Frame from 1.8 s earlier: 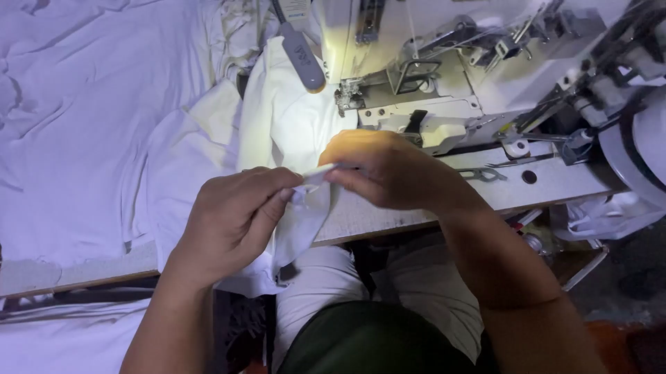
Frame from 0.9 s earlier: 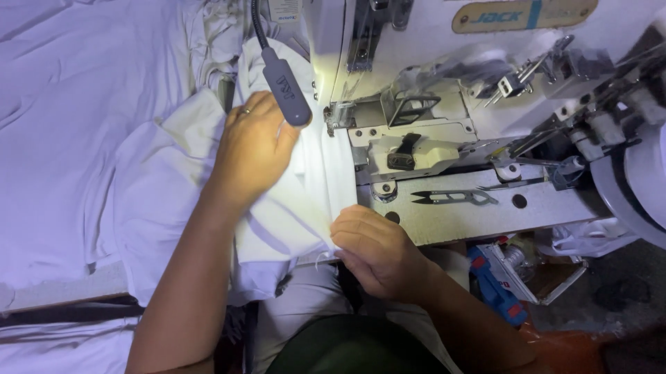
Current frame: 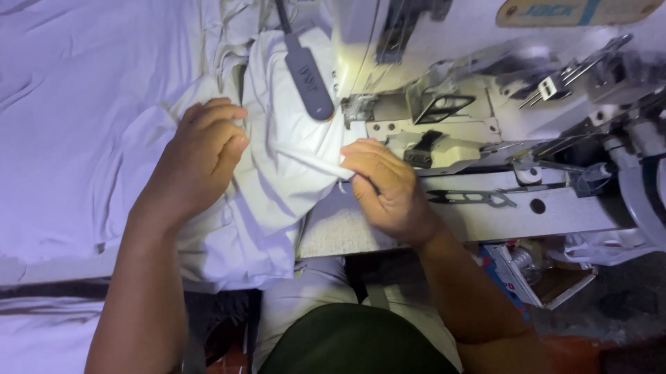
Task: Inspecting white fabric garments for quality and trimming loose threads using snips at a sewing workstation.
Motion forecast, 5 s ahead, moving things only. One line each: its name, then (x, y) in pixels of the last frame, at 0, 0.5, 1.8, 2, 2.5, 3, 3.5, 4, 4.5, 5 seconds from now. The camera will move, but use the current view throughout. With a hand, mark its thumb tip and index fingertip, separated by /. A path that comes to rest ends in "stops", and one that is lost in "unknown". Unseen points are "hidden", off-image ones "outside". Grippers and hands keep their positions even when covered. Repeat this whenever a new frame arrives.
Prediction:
white T-shirt: (265, 187) (260, 193) (249, 211) (248, 208) (241, 257) (250, 295) (261, 221) (276, 200) (257, 196) (219, 197)
left hand: (241, 141)/(238, 148) (262, 137)/(256, 139) (325, 299)/(328, 285) (333, 298)/(330, 283) (258, 205)/(273, 200) (297, 265)/(313, 243) (357, 332)/(370, 324) (308, 111)/(306, 93) (235, 132)/(250, 136) (51, 142)/(74, 139)
right hand: (353, 171)/(341, 166) (342, 180)/(333, 174) (335, 278)/(323, 277) (333, 273)/(325, 272) (272, 238)/(264, 233) (355, 165)/(334, 160) (357, 333)/(348, 328) (356, 269)/(344, 261) (353, 207)/(340, 204) (354, 187)/(342, 179)

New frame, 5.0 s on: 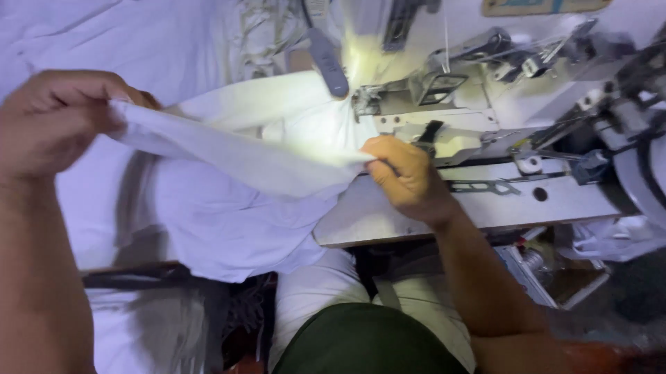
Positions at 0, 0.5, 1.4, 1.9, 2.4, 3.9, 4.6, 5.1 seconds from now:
white T-shirt: (255, 171) (234, 203) (299, 202) (300, 229) (299, 185) (237, 204) (291, 223) (298, 204)
left hand: (122, 124)/(139, 123) (103, 162)/(110, 159) (262, 164)/(241, 140) (338, 156)/(322, 165) (326, 105)/(316, 86) (54, 146)/(49, 118) (330, 162)/(332, 149) (332, 115)/(325, 123)
right hand: (370, 162)/(360, 156) (361, 171)/(358, 168) (363, 317)/(354, 312) (373, 340)/(362, 335) (372, 246)/(360, 248) (303, 258)/(282, 254) (354, 337)/(362, 344) (364, 301)/(363, 305)

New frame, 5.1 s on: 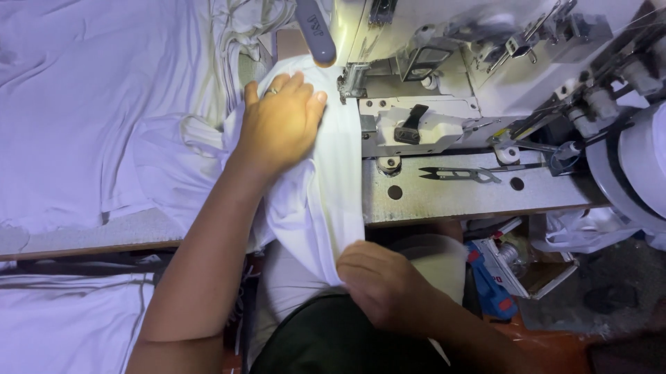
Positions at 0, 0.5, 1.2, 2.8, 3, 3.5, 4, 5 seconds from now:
white T-shirt: (281, 182) (280, 142) (279, 128) (260, 132) (252, 166) (274, 136) (255, 148) (305, 312)
metal thread snips: (460, 175) (460, 175) (460, 175) (460, 175) (460, 175) (454, 178) (351, 160) (419, 211)
left hand: (318, 94)/(311, 105) (322, 65)/(318, 42) (300, 21)/(309, 18) (322, 104)/(315, 100) (274, 41)/(279, 38) (289, 178)/(268, 179) (327, 207)/(292, 214) outside/(230, 345)
right hand: (346, 277)/(345, 283) (350, 190)/(336, 191) (352, 139)/(337, 132) unknown

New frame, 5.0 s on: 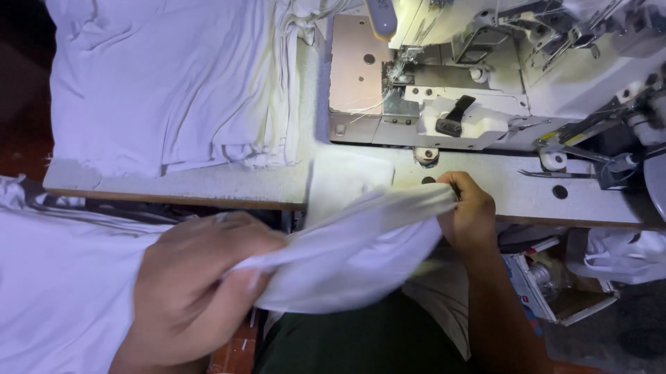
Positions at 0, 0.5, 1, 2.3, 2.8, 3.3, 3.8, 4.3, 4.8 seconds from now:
white T-shirt: (349, 239) (32, 282) outside (5, 271) stops
white T-shirt: (166, 78) (166, 78) (166, 78) (166, 78) (166, 78) (166, 78) (166, 78) (174, 83) (178, 70)
metal thread snips: (456, 192) (271, 87) (43, 199) (268, 123) (262, 119) (265, 118) (262, 108) (269, 85) (264, 103)
right hand: (438, 196)/(436, 191) (223, 109)/(239, 83) (20, 225)/outside (257, 118)/(244, 113) (252, 113)/(241, 112) (253, 112)/(243, 111) (250, 106)/(237, 102) (250, 83)/(241, 85) (257, 101)/(244, 86)

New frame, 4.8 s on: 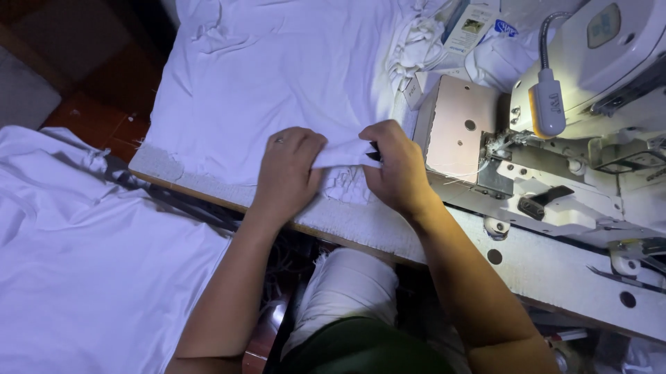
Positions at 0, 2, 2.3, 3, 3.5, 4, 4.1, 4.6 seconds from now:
white T-shirt: (276, 88) (293, 132) (297, 128) (310, 156) (343, 174) (354, 176) (352, 174) (338, 172)
metal thread snips: (375, 153) (450, 239) (459, 240) (520, 251) (535, 269) (568, 263) stops
right hand: (368, 149)/(363, 134) (448, 232)/(445, 226) (454, 231)/(452, 226) (505, 238)/(501, 241) (548, 266)/(557, 255) (529, 276)/(538, 251) (529, 265)/(521, 255) (521, 254)/(522, 260)

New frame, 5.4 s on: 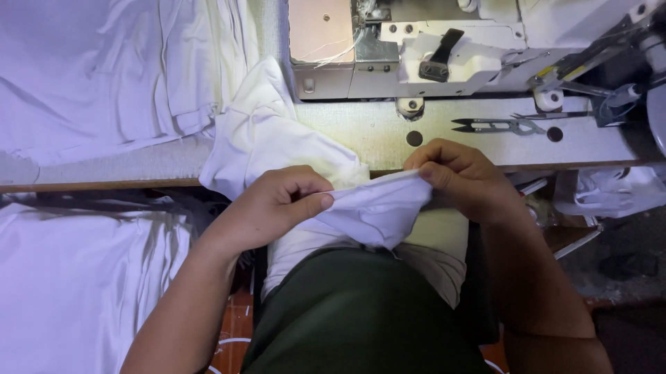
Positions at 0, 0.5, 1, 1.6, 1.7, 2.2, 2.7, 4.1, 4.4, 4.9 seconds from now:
white T-shirt: (291, 161) (296, 193) (298, 202) (301, 192) (294, 189) (326, 116) (323, 92) (323, 93) (322, 130) (319, 148)
left hand: (327, 201)/(339, 198) (330, 285)/(331, 292) (323, 277)/(323, 295) (317, 276)/(324, 279) (309, 252)/(315, 257) outside outside (315, 171)/(306, 168) (345, 223)/(333, 221) (357, 251)/(345, 233)
right hand: (418, 165)/(407, 171) (395, 291)/(391, 297) (408, 286)/(388, 277) (397, 278)/(392, 279) (389, 261)/(383, 263) (389, 109)/(377, 120) (378, 74)/(372, 93) (387, 115)/(370, 87) (359, 195)/(345, 177) (363, 226)/(355, 221)

